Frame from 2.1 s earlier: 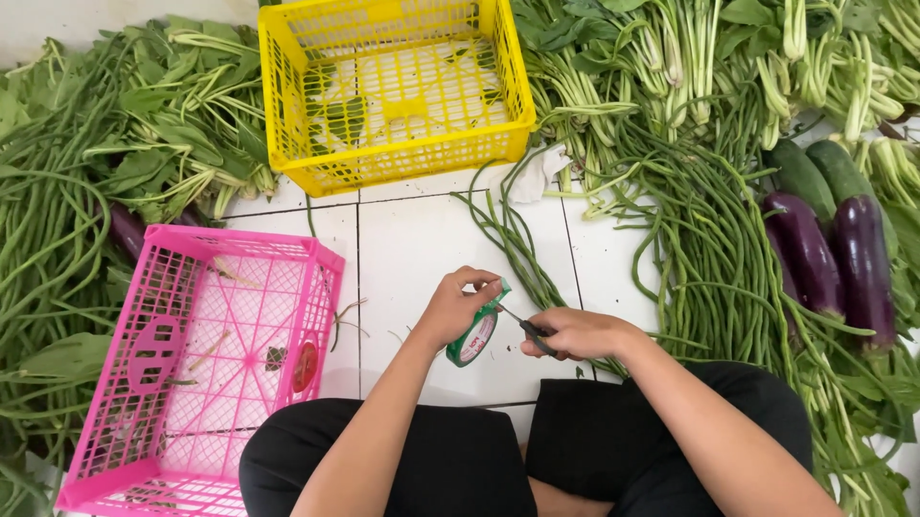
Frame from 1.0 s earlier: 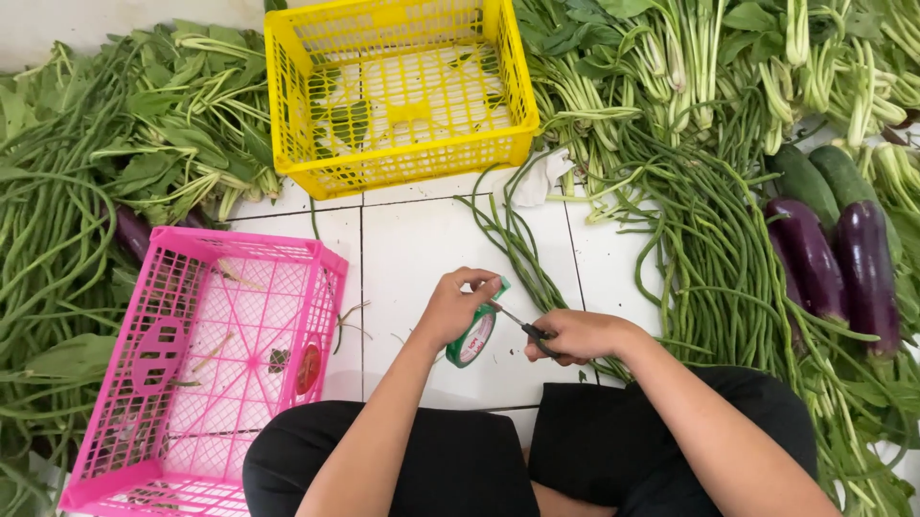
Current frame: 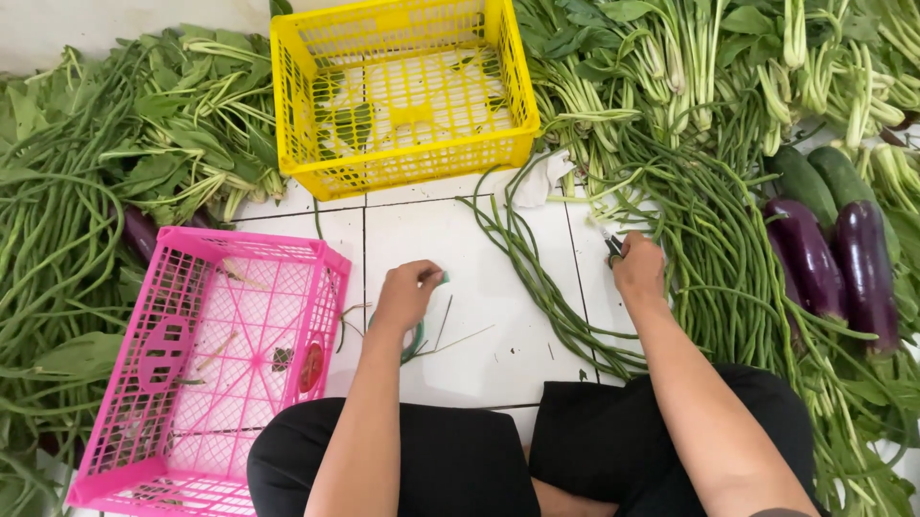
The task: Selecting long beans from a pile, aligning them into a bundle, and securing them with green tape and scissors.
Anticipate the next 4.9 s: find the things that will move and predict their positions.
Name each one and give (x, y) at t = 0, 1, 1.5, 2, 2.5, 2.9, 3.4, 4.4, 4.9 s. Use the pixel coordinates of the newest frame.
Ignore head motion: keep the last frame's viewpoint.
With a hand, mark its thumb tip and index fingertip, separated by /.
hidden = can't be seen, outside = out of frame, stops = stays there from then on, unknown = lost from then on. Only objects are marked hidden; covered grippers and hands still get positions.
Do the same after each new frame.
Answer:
strip of green tape: (441, 277) (520, 298) (544, 287) (598, 293) (595, 292) (591, 298) (588, 300) (587, 314) (588, 310)
bundle of long beans: (548, 296) (548, 296) (548, 296) (561, 307) (579, 288) (591, 292) (591, 297) (595, 309) (595, 306)
left hand: (438, 277)/(442, 275) (513, 301)/(516, 299) (527, 288)/(526, 272) (535, 326)/(573, 300) (571, 288)/(570, 281) (578, 296)/(572, 298) (584, 314)/(577, 308) (587, 321)/(559, 322) (577, 313)/(556, 313)
right hand: (621, 260)/(625, 257) (527, 304)/(525, 299) (559, 281)/(553, 280) (595, 302)/(602, 294) (600, 301)/(601, 294) (598, 309)/(603, 297) (601, 309)/(604, 305) (597, 311)/(602, 316) (591, 297)/(585, 301)

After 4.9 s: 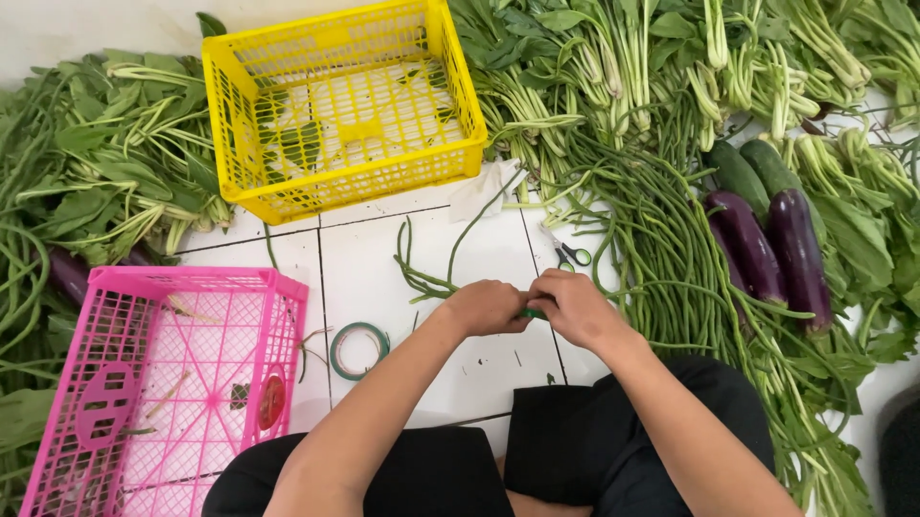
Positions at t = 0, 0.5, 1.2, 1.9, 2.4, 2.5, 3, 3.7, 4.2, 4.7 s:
strip of green tape: (533, 313) (530, 305) (528, 309) (534, 317) (526, 304) (525, 304) (524, 302) (498, 286) (491, 266) (456, 331)
bundle of long beans: (532, 312) (529, 305) (531, 309) (534, 317) (529, 304) (529, 304) (528, 302) (509, 289) (490, 271) (471, 311)
left hand: (524, 317)/(503, 318) (525, 309)/(517, 296) (524, 312)/(529, 290) (527, 316)/(532, 306) (516, 304)/(509, 293) (516, 304)/(511, 294) (523, 313)/(516, 310) (485, 298)/(493, 288) (453, 253)/(472, 259) (472, 285)/(486, 322)
right hand: (534, 300)/(529, 305) (534, 293)/(535, 298) (530, 297)/(531, 300) (529, 303)/(534, 292) (538, 322)/(538, 284) (540, 314)/(535, 277) (542, 314)/(527, 278) (514, 311)/(515, 305) (479, 292)/(488, 301) (533, 258)/(486, 245)

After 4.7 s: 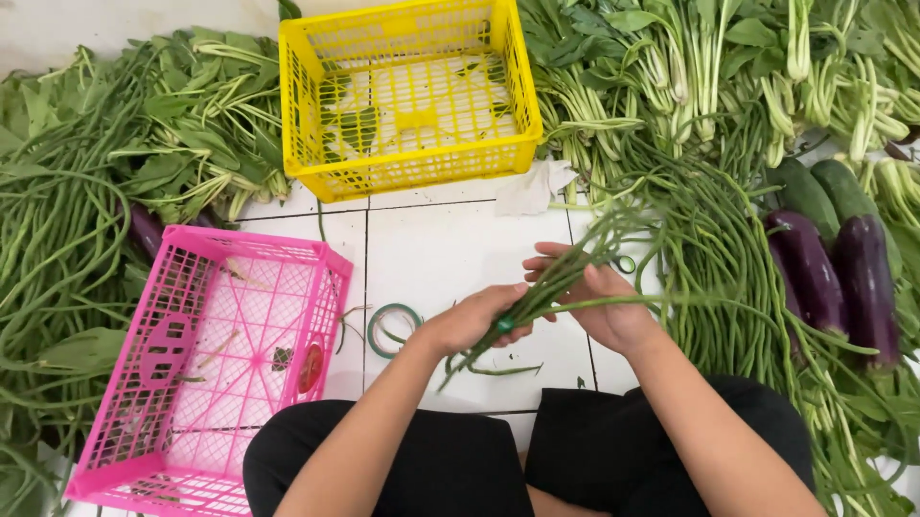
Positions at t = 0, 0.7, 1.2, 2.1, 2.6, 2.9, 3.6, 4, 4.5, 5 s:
strip of green tape: (503, 326) hidden hidden hidden hidden hidden (280, 356) (276, 356) (287, 367) (287, 367)
bundle of long beans: (526, 306) (519, 282) (506, 275) (250, 246) (103, 302) (241, 344) (262, 336) (266, 335) (280, 350) (280, 350)
left hand: (523, 282)/(533, 321) (514, 291)/(509, 282) (507, 280)/(498, 291) (260, 255)/(268, 250) (119, 341)/(107, 358) (252, 371)/(239, 375) (282, 359)/(258, 352) (284, 362)/(260, 349) (295, 304)/(299, 272) (456, 332)/(458, 322)
right hand: (588, 262)/(540, 244) (577, 229)/(555, 239) (553, 258)/(538, 259) (582, 257)/(564, 251) (574, 266)/(559, 259) (571, 262)/(559, 258) (627, 236)/(616, 229) (616, 242)/(608, 234) (694, 238)/(686, 228) (730, 285)/(735, 278)

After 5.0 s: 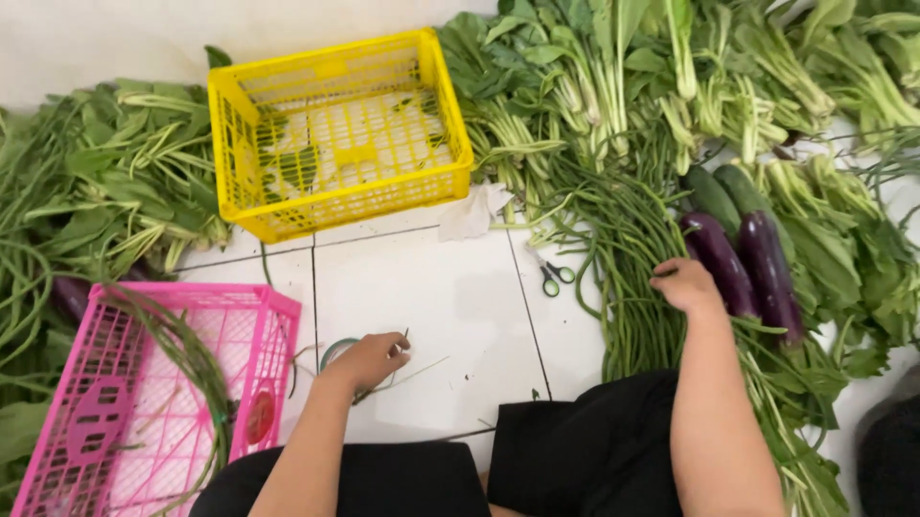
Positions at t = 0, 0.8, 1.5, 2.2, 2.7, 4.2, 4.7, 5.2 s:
single long bean: hidden hidden hidden hidden hidden (363, 308) (422, 317) (449, 332)
left hand: (403, 359)/(405, 349) (402, 352)/(401, 349) (396, 342)/(401, 337) (394, 343)/(400, 336) (393, 341)/(399, 334) (362, 260)/(382, 231) (433, 354)/(419, 323) (442, 380)/(449, 344)
right hand: (655, 280)/(660, 274) (639, 274)/(636, 268) (632, 285)/(626, 277) (631, 304)/(635, 290) (631, 298)/(635, 289) (649, 281)/(653, 277) (714, 341)/(698, 320) (714, 295)/(716, 288)

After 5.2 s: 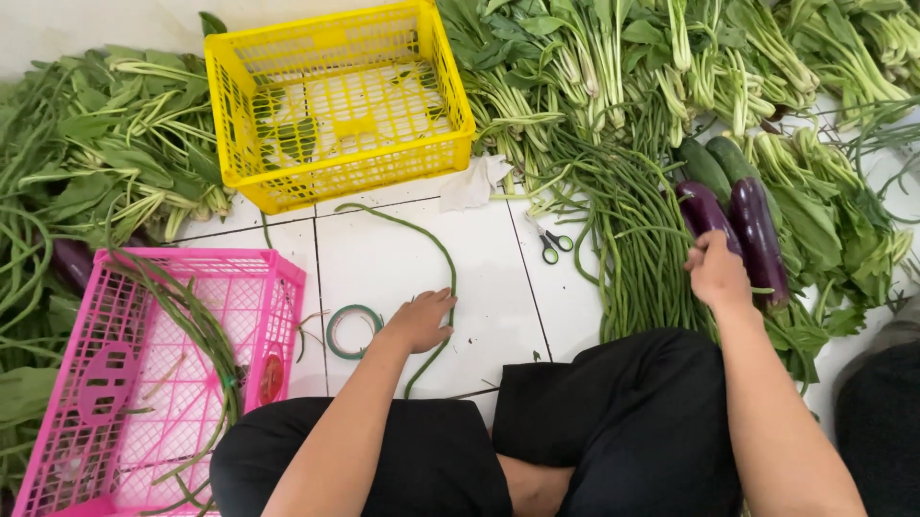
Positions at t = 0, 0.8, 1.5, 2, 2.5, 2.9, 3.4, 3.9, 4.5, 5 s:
single long bean: (453, 284) (447, 264) stops
single long bean: hidden (501, 196) (384, 267) (439, 308) (450, 302) (442, 296) stops
pale long bean: hidden (544, 216) (533, 242) (547, 248) (547, 239) stops
single long bean: hidden hidden hidden hidden hidden hidden (642, 235) (565, 222) (432, 283) (440, 300)
left hand: (445, 331)/(452, 299) (440, 327)/(436, 311) (365, 228)/(379, 235) (436, 327)/(431, 326) (449, 312)/(442, 296) (430, 294)/(437, 283) (392, 275)/(391, 252) (433, 287)/(432, 262) (438, 292)/(438, 305) (433, 330)/(428, 332)
right hand: (701, 253)/(703, 248) (491, 153)/(491, 152) (510, 266)/(511, 271) (550, 256)/(543, 254) (657, 251)/(654, 247) (663, 249)/(672, 242) (644, 227)/(643, 226) (561, 168)/(547, 164) (434, 244)/(436, 237) (462, 228)/(465, 226)

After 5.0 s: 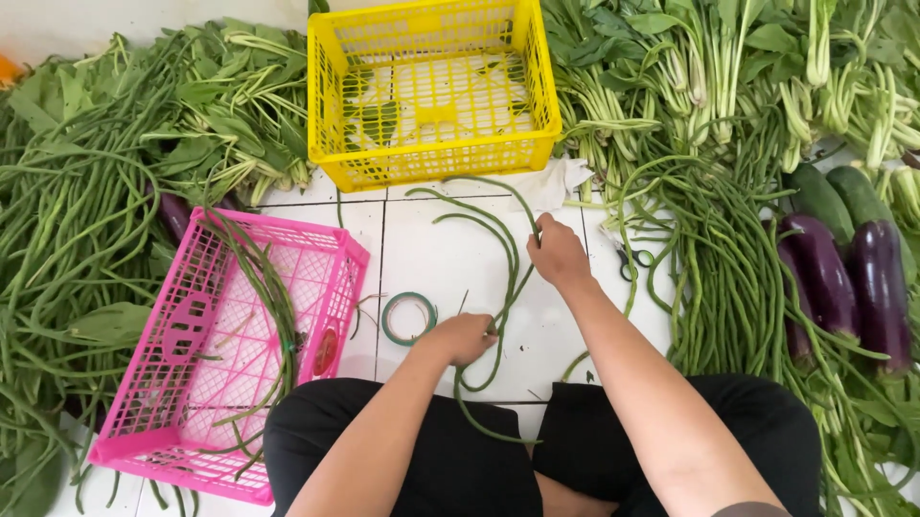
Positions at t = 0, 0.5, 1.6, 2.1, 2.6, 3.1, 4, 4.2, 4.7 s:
single long bean: (505, 309) (498, 320) (508, 355) stops
single long bean: hidden hidden hidden hidden (742, 214) (559, 239) (539, 290) stops
left hand: (492, 339)/(486, 338) (497, 336)/(496, 326) (491, 320)/(504, 291) (486, 316)/(502, 293) (488, 313)/(502, 291) (511, 322)/(545, 299) (500, 335)/(507, 317) (494, 330)/(507, 312) (491, 340)/(501, 308)
right hand: (536, 235)/(539, 232) (513, 264)/(526, 275) (698, 274)/(721, 284) (742, 285)/(757, 288) (727, 201)/(733, 206) (558, 165)/(559, 160) (561, 245)/(562, 241) (708, 248)/(699, 237) (781, 281)/(793, 283)

